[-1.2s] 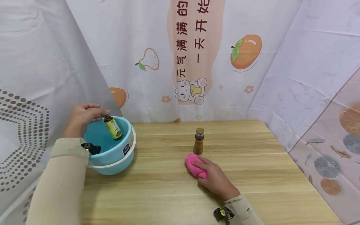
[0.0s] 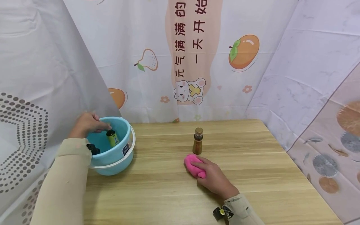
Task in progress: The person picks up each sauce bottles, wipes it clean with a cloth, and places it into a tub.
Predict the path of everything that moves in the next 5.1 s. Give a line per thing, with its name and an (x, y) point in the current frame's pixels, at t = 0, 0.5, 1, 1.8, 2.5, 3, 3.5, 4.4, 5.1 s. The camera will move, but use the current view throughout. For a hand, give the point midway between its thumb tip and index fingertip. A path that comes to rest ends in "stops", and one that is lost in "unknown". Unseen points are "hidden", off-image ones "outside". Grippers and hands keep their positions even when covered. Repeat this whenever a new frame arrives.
small amber sauce bottle: (197, 142) (197, 142) (197, 142) (197, 142) (197, 142) (198, 143) (191, 152) (190, 162) (190, 162)
pink cloth: (194, 166) (194, 165) (196, 164) (223, 145) (226, 146) (224, 146) (221, 147) (204, 155) (202, 157)
left hand: (101, 127) (102, 129) (102, 127) (150, 117) (202, 130) (201, 134) (195, 143) (193, 153) (193, 152)
right hand: (194, 171) (194, 171) (195, 170) (224, 147) (227, 147) (225, 148) (222, 149) (201, 158) (198, 161)

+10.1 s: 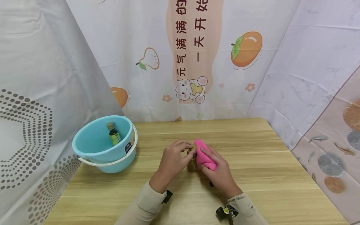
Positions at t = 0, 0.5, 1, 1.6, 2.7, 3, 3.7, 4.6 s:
small amber sauce bottle: (192, 161) (192, 160) (191, 159) (190, 153) (189, 147) stops
pink cloth: (204, 155) (202, 158) (201, 161) (201, 151) (199, 148) (199, 148) (200, 144) (199, 147)
left hand: (192, 151) (192, 150) (190, 149) (190, 144) (189, 138) stops
right hand: (201, 159) (199, 162) (198, 165) (197, 153) (195, 150) (195, 150) (198, 146) (196, 149)

